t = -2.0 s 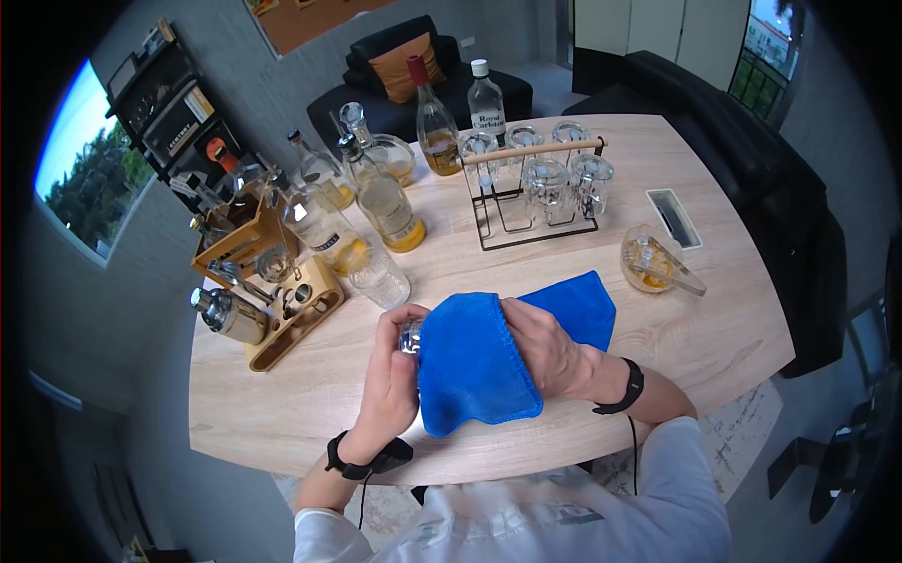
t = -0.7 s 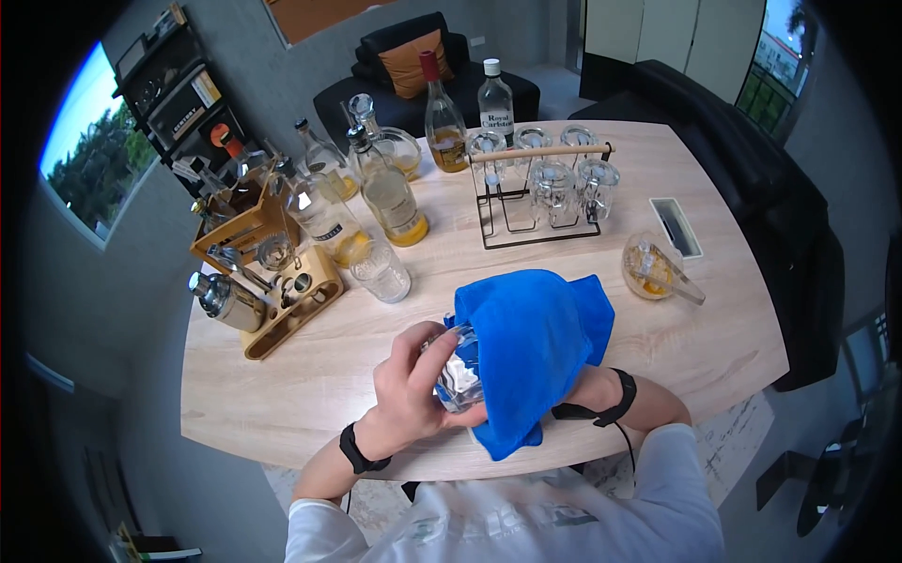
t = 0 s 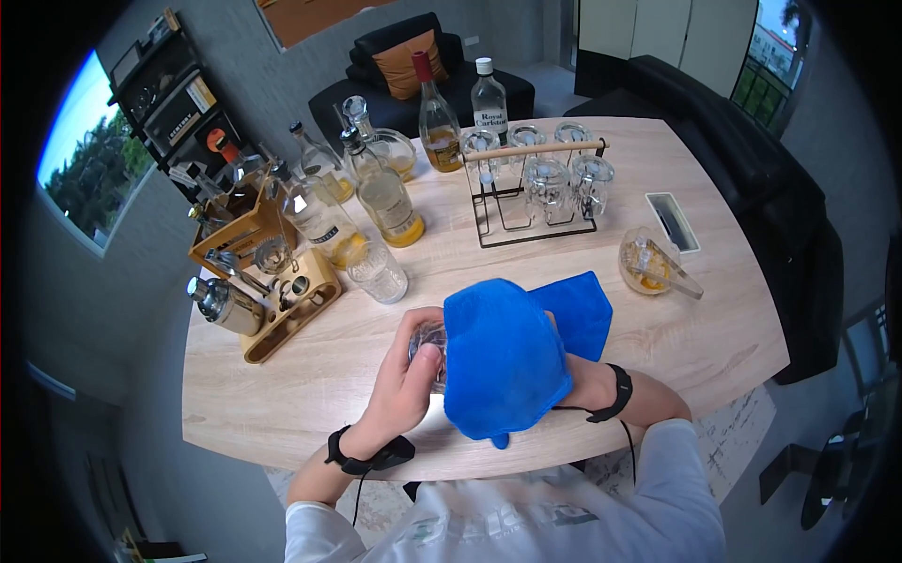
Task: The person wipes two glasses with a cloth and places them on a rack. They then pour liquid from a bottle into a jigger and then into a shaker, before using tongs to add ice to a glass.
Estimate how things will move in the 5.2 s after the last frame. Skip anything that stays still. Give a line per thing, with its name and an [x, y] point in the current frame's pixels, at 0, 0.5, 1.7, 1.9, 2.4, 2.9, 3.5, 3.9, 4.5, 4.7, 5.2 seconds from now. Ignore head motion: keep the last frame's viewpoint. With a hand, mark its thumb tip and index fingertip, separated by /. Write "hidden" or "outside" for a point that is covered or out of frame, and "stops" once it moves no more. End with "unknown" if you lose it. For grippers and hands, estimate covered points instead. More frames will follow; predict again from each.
blue microfiber cloth: [503, 358] [555, 302] [538, 395] [536, 395] [528, 401] [522, 404] [518, 405] [518, 406] [531, 338] [536, 310] [493, 330]
clear faceted drinking glass: [434, 355] [489, 361] [490, 161] [492, 173] [497, 183] [498, 189] [489, 193] stops
left hand: [435, 342]/[449, 317] [441, 346]/[465, 316] [509, 176]/[493, 134] [508, 189]/[495, 149] [508, 198]/[500, 160] [511, 204]/[501, 160] [502, 207]/[466, 171] [504, 201]/[468, 171] [478, 205]/[453, 193] [460, 286]/[443, 284] [444, 245]/[449, 279]
right hand: [474, 394]/[464, 342] [548, 315]/[542, 274] [541, 392]/[526, 401] [536, 395]/[524, 403] [537, 399]/[529, 404] [530, 403]/[522, 407] [531, 402]/[519, 406] [528, 402]/[517, 407] [528, 335]/[504, 323] [543, 263]/[515, 249] [521, 312]/[523, 271]

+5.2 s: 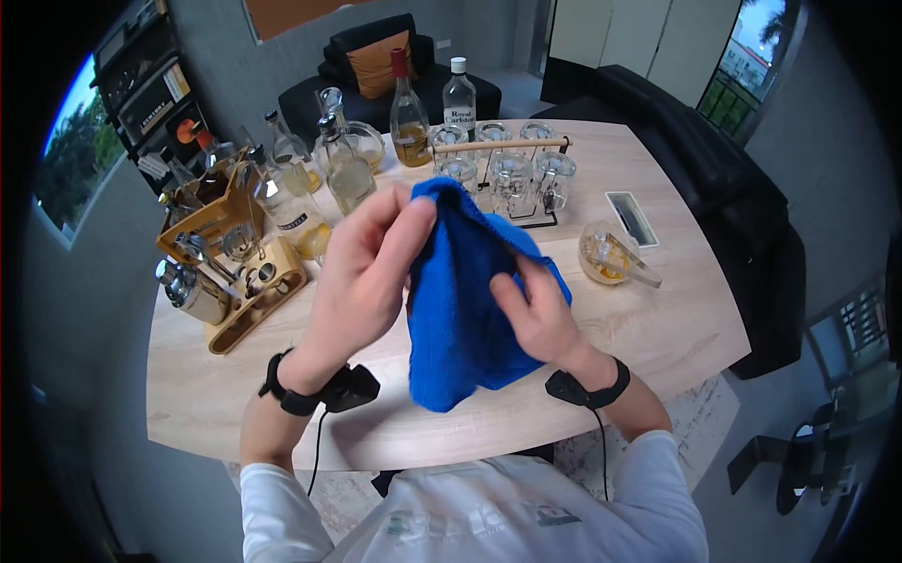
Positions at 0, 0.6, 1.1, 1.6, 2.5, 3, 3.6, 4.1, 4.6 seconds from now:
blue microfiber cloth: [465, 296] [568, 368] [534, 368] [536, 369] [567, 361] [578, 353] [563, 344] [548, 381] [520, 388]
clear faceted drinking glass: [510, 183] [510, 183] [510, 183] [510, 183] [520, 181] [524, 172] [493, 243] [489, 353] [457, 370]
left hand: [427, 204]/[428, 238] [625, 279]/[606, 315] [562, 293]/[557, 288] [501, 180]/[495, 153] [539, 186]/[510, 147] [538, 179]/[526, 136] [521, 280]/[492, 165] [479, 386]/[460, 286] [428, 392]/[404, 303]
right hand: [489, 286]/[491, 248] [478, 381]/[464, 352] [460, 363]/[448, 338] [500, 372]/[499, 371] [570, 356]/[562, 343] [586, 344]/[572, 326] [576, 319]/[553, 298] [543, 330]/[493, 329] [474, 381]/[462, 349]

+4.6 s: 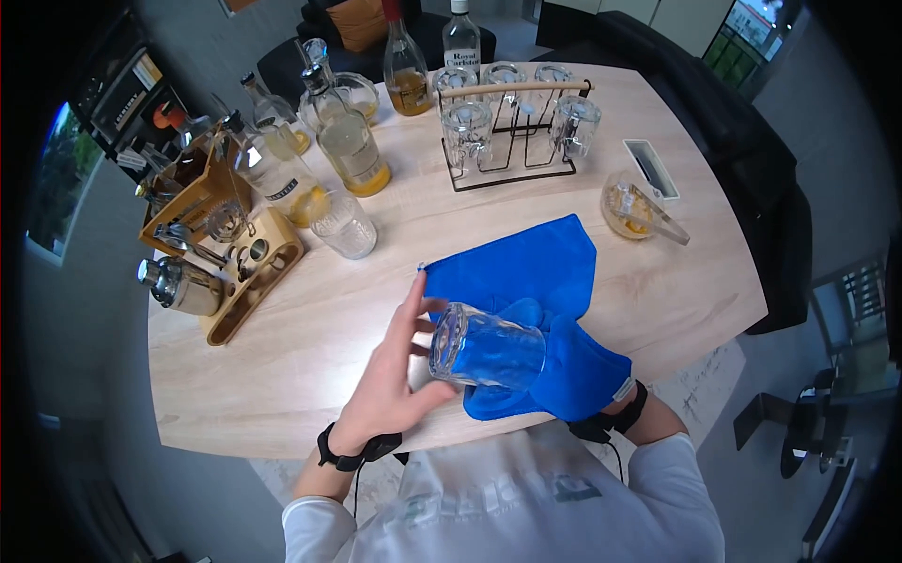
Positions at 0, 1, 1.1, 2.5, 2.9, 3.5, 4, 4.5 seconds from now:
blue microfiber cloth: [564, 369] [534, 379] [528, 381] [518, 324] [518, 326] [513, 331] [512, 332] [501, 331]
clear faceted drinking glass: [488, 348] [464, 370] [465, 374] [425, 323] [421, 326] [419, 330] [419, 331] [420, 324]
left hand: [463, 383]/[424, 278] [427, 394]/[423, 333] [439, 391]/[428, 333] [407, 361]/[366, 282] [376, 382]/[337, 279] [383, 387]/[339, 285] [406, 403]/[355, 293] [390, 363]/[366, 289]
right hand: [515, 365]/[493, 325] [488, 384]/[458, 359] [496, 394]/[464, 378] [484, 333]/[473, 303] [471, 324]/[457, 299] [488, 318]/[470, 301] [503, 306]/[477, 298] [488, 294]/[466, 288]

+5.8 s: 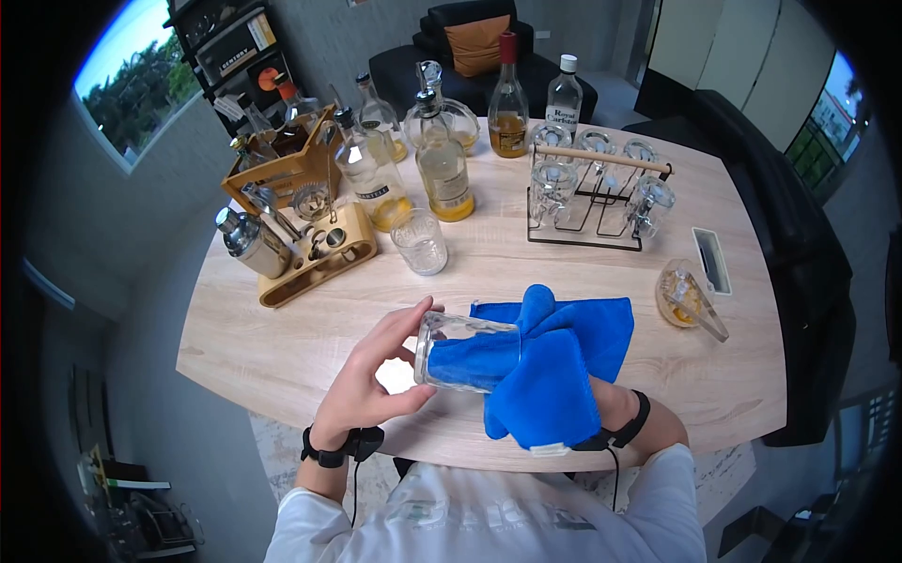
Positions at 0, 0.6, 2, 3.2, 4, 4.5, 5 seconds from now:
blue microfiber cloth: [536, 377] [531, 386] [534, 387] [543, 343] [547, 342] [548, 340] [547, 348]
clear faceted drinking glass: [469, 353] [466, 357] [476, 347] [511, 284] [508, 288] [502, 294] [512, 289]
left hand: [434, 384]/[431, 298] [426, 379]/[431, 306] [434, 363]/[434, 277] [478, 281]/[487, 237] [476, 278]/[490, 241] [463, 274]/[480, 237] [442, 300]/[469, 217]
right hand: [535, 357]/[513, 333] [534, 327]/[516, 311] [523, 417]/[505, 378] [505, 370]/[496, 322] [511, 376]/[502, 329] [508, 378]/[501, 339] [512, 366]/[500, 324]

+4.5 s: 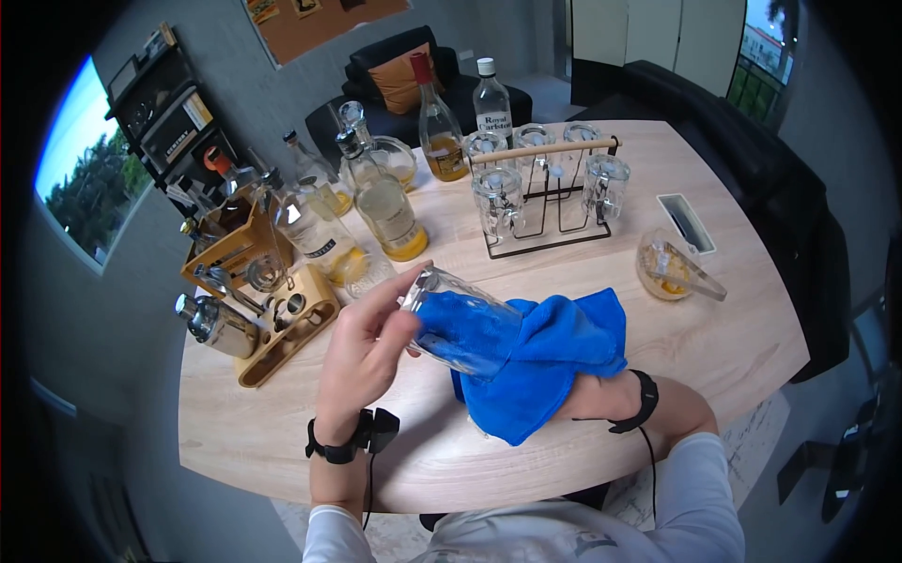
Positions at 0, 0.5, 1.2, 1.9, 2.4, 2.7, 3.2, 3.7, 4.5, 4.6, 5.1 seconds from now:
blue microfiber cloth: [528, 358] [530, 366] [530, 365] [528, 354] [538, 357] [528, 346] [521, 334] [509, 354] [524, 362] [521, 380] [543, 410]
clear faceted drinking glass: [462, 321] [468, 313] [469, 321] [471, 304] [470, 315] [409, 303] [447, 345] [413, 338] [451, 361] [455, 378] [465, 425]
left hand: [410, 310]/[422, 265] [377, 346]/[397, 246] [402, 342]/[404, 264] [418, 341]/[412, 262] [448, 380]/[418, 247] [386, 315]/[369, 248] [479, 364]/[443, 300] [406, 343]/[402, 280] [492, 386]/[456, 314] [491, 404]/[464, 334] [470, 480]/[485, 376]
right hand: [496, 410]/[476, 370] [496, 397]/[471, 354] [492, 400]/[466, 350] [491, 391]/[466, 329] [492, 394]/[469, 324] [486, 388]/[470, 309] [459, 379]/[460, 310] [476, 397]/[463, 326] [466, 407]/[466, 328] [471, 436]/[460, 344] [501, 406]/[472, 402]

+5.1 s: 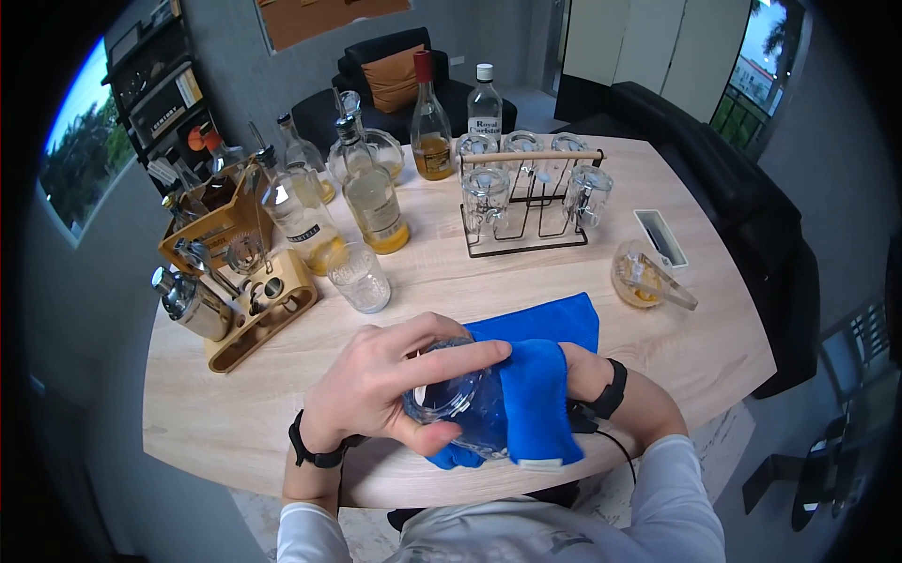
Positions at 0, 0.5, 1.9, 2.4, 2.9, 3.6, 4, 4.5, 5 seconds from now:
blue microfiber cloth: [528, 397] [506, 366] [541, 413] [533, 397] [524, 400] [524, 372] [543, 384] [556, 374] [552, 401]
clear faceted drinking glass: [462, 401] [445, 340] [482, 405] [443, 346] [455, 377] [446, 344] [476, 367] [488, 384] [483, 394]
left hand: [470, 455]/[480, 356] [469, 358]/[451, 303] [490, 421]/[501, 350] [469, 348]/[440, 305] [472, 395]/[460, 330] [441, 324]/[442, 303] [437, 315]/[473, 325] [501, 407]/[469, 336] [460, 350]/[487, 354]
right hand: [489, 390]/[456, 388] [458, 410]/[432, 336] [499, 426]/[480, 413] [462, 395]/[475, 360] [485, 419]/[472, 374] [470, 394]/[468, 338] [480, 414]/[498, 358] [498, 392]/[515, 346] [481, 444]/[494, 393]

